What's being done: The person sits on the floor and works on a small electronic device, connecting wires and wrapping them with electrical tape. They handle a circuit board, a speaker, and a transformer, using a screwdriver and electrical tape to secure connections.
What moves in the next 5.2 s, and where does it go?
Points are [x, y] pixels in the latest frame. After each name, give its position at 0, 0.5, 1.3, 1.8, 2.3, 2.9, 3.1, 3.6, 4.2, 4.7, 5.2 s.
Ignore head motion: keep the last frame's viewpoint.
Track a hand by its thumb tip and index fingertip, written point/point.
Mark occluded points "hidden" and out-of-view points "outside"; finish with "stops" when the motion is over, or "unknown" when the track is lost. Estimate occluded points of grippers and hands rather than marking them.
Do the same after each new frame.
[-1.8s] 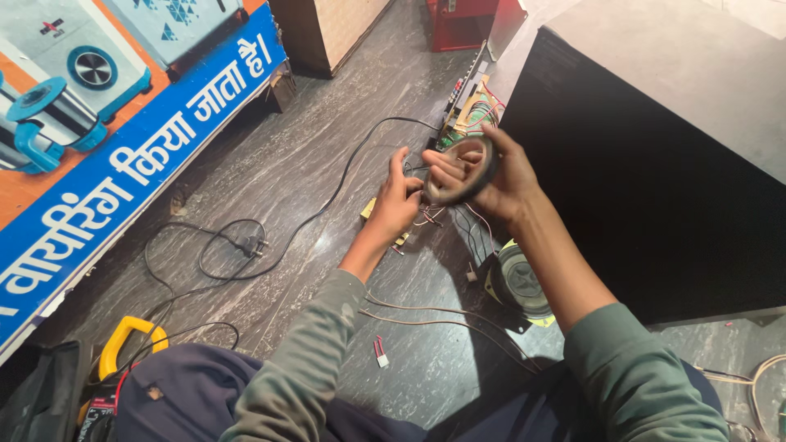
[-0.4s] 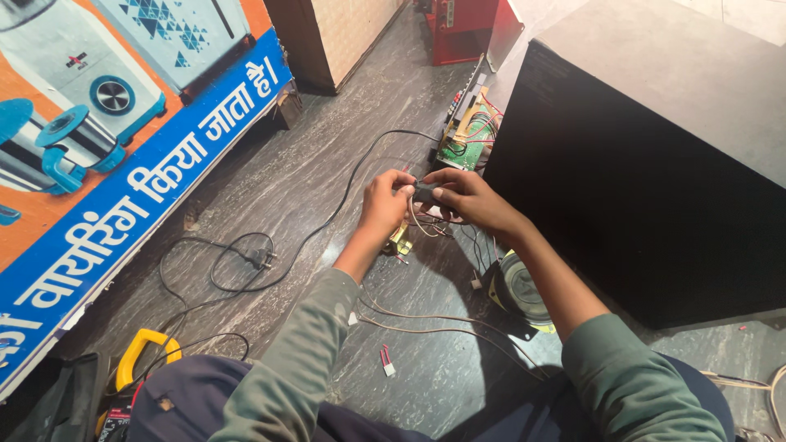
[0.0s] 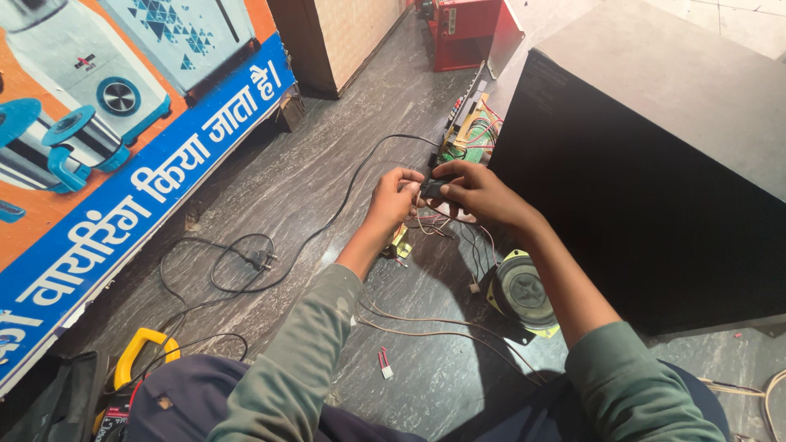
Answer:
black electrical tape roll: [435, 190] [440, 192] [457, 191] [433, 196] [435, 205] [439, 204] [443, 210] [439, 209] [446, 213] stops
bunch of thin red and white wires: [427, 220] [428, 221] [433, 233] [437, 234] [439, 234] [442, 231] [442, 232] [438, 239] stops
left hand: [417, 184]/[421, 180] [424, 190]/[423, 193] [416, 210]/[398, 184] [435, 198]/[413, 171] [429, 195]/[417, 195] [423, 203]/[416, 194] [427, 212]/[418, 197] [432, 208]/[420, 204] [435, 165]/[424, 140] [480, 126]/[504, 56] [425, 206]/[440, 184]
right hand: [442, 191]/[433, 176] [437, 195]/[436, 187] [467, 146]/[446, 153] [438, 188]/[439, 171] [437, 215]/[431, 189] [448, 217]/[440, 197] [450, 219]/[442, 201] [440, 235]/[438, 197] [497, 245]/[498, 204] [500, 241]/[450, 179] [503, 253]/[460, 218]

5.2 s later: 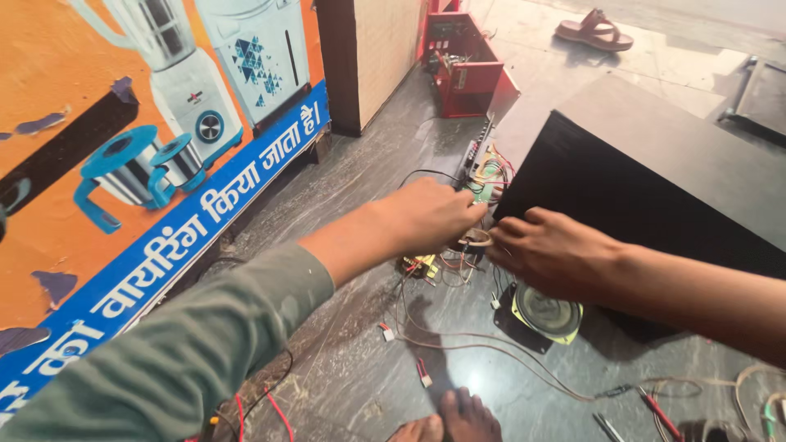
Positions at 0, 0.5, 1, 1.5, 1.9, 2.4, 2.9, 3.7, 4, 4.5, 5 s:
black electrical tape roll: [474, 241] [474, 241] [474, 241] [474, 241] [474, 241] [474, 241] [474, 241] [474, 241] [474, 241] [452, 234] [478, 240]
small red-handled tool: [660, 415] hidden hidden hidden hidden [655, 438] [634, 434] [509, 278] [486, 256] [484, 226] [482, 224]
left hand: [456, 231]/[469, 212] [480, 215]/[474, 208] [527, 246]/[525, 239] [616, 376]/[620, 366] outside [600, 407]/[601, 402] [577, 295]/[555, 281] [489, 236]/[485, 224] [496, 201]/[501, 193] [458, 207]/[457, 200] [473, 244]/[465, 226]
right hand: [525, 272]/[486, 242] [470, 276]/[441, 257] [496, 300]/[476, 277] [589, 398]/[577, 379] outside outside outside [517, 287]/[514, 291] [489, 274]/[485, 245] [480, 242]/[488, 240] [479, 240]/[486, 249]

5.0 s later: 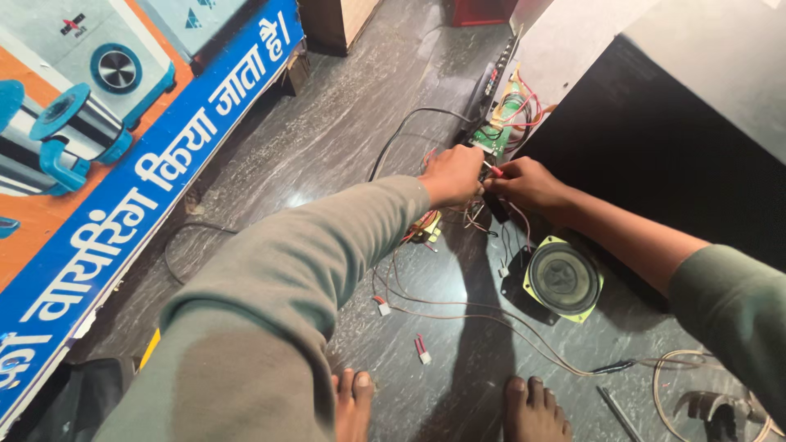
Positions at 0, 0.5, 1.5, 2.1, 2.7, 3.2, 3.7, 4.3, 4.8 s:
black electrical tape roll: [489, 196] [484, 184] [477, 181] [471, 174] [466, 177] [469, 168] [465, 176] [456, 168] [455, 168]
small red-handled tool: [494, 169] [488, 161] [480, 168] [472, 165] [467, 168] [467, 167] [466, 166] [458, 158] [459, 160]
bunch of thin red and white wires: [470, 214] [463, 204] [463, 205] [463, 198] [461, 199] [463, 198] [460, 197] [450, 194] [452, 195]
left hand: [481, 190]/[473, 169] [473, 169]/[470, 157] [463, 173]/[462, 161] [455, 162]/[460, 155] [460, 160]/[460, 157] [465, 158]/[466, 155] [457, 152]/[453, 150] [446, 145]/[447, 148] [445, 145]/[448, 149]
right hand: [488, 185]/[495, 195] [482, 177]/[485, 183] [482, 172]/[488, 173] [473, 163]/[480, 169] [469, 166]/[476, 171] [477, 152]/[481, 162] [472, 164]/[479, 169] [458, 159]/[468, 165] [461, 160]/[469, 167]

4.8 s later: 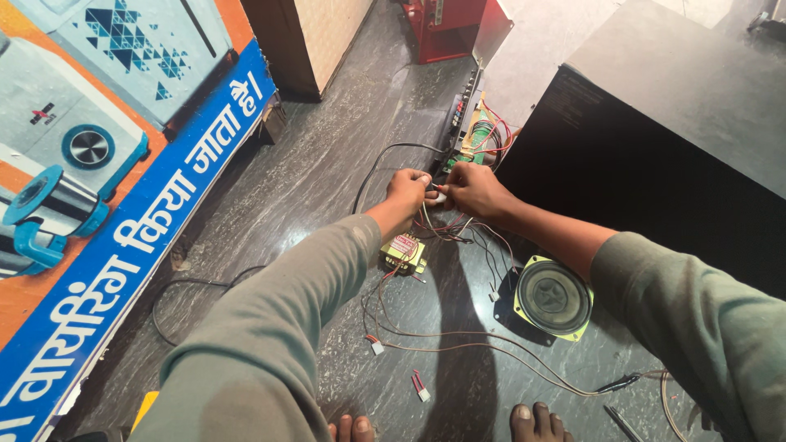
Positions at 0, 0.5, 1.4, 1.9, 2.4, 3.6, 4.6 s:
black electrical tape roll: [436, 196] [441, 195] [433, 196] [444, 196] [451, 194] [444, 198] [418, 203]
bunch of thin red and white wires: [435, 223] [438, 226] [436, 229] [454, 232] [446, 227] [445, 227] [433, 225]
left hand: [426, 174]/[430, 177] [426, 185]/[423, 176] [422, 187]/[424, 179] [433, 194]/[441, 185] [433, 180]/[437, 176] [425, 167]/[421, 171] [405, 192]/[410, 196]
right hand: [442, 188]/[451, 193] [453, 187]/[459, 190] [435, 190]/[433, 179] [444, 178]/[457, 184] [468, 182]/[471, 182] [434, 170]/[436, 184] [410, 172]/[425, 178]

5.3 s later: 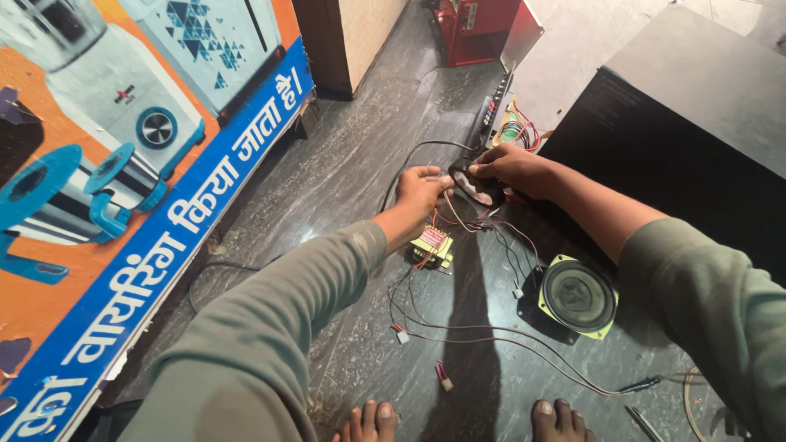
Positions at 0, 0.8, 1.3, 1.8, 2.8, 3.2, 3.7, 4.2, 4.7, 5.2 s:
black electrical tape roll: [475, 188] [490, 198] [478, 194] [478, 177] [456, 153] [448, 160] [455, 157] [451, 158] [451, 161] [458, 164]
left hand: [449, 179]/[441, 171] [424, 182]/[421, 179] [430, 183]/[422, 169] [451, 170]/[450, 173] [445, 173]/[454, 179] [440, 169]/[448, 177] [445, 174]/[452, 176] [449, 175]/[460, 176] [451, 180]/[460, 178] [443, 173]/[441, 176]
right hand: [471, 170]/[471, 180] [483, 182]/[483, 191] [478, 180]/[478, 183] [488, 185]/[489, 188] [453, 160]/[470, 140] [450, 165]/[465, 148] [452, 166]/[463, 150] [450, 172]/[466, 147] [452, 169]/[466, 147] [462, 163]/[456, 157]

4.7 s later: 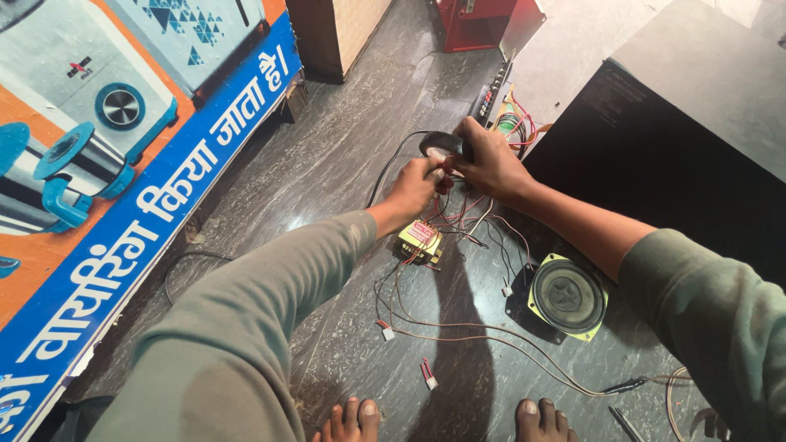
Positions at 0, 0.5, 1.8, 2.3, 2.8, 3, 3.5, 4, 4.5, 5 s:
black electrical tape roll: [445, 152] [451, 155] [438, 127] [440, 130] [441, 133] [438, 133] [443, 133] [442, 138] [427, 148] [446, 182]
bunch of thin red and white wires: [448, 209] [449, 207] [445, 205] [445, 207] [446, 208] [445, 208] [448, 208] [448, 209] [441, 206] [429, 208]
left hand: [443, 171]/[453, 170] [435, 164]/[434, 166] [430, 167]/[420, 163] [431, 161]/[421, 154] [433, 165]/[422, 158] [431, 164]/[419, 157] [427, 156]/[419, 156] [423, 157]/[419, 157] [408, 154]/[399, 151] [406, 163]/[408, 161]
right hand: [445, 161]/[460, 138] [455, 154]/[449, 148] [441, 165]/[437, 143] [441, 165]/[439, 145] [441, 167]/[442, 146] [436, 167]/[438, 147] [439, 165]/[439, 146] [437, 167]/[433, 147] [426, 162]/[421, 152] [434, 164]/[431, 153]

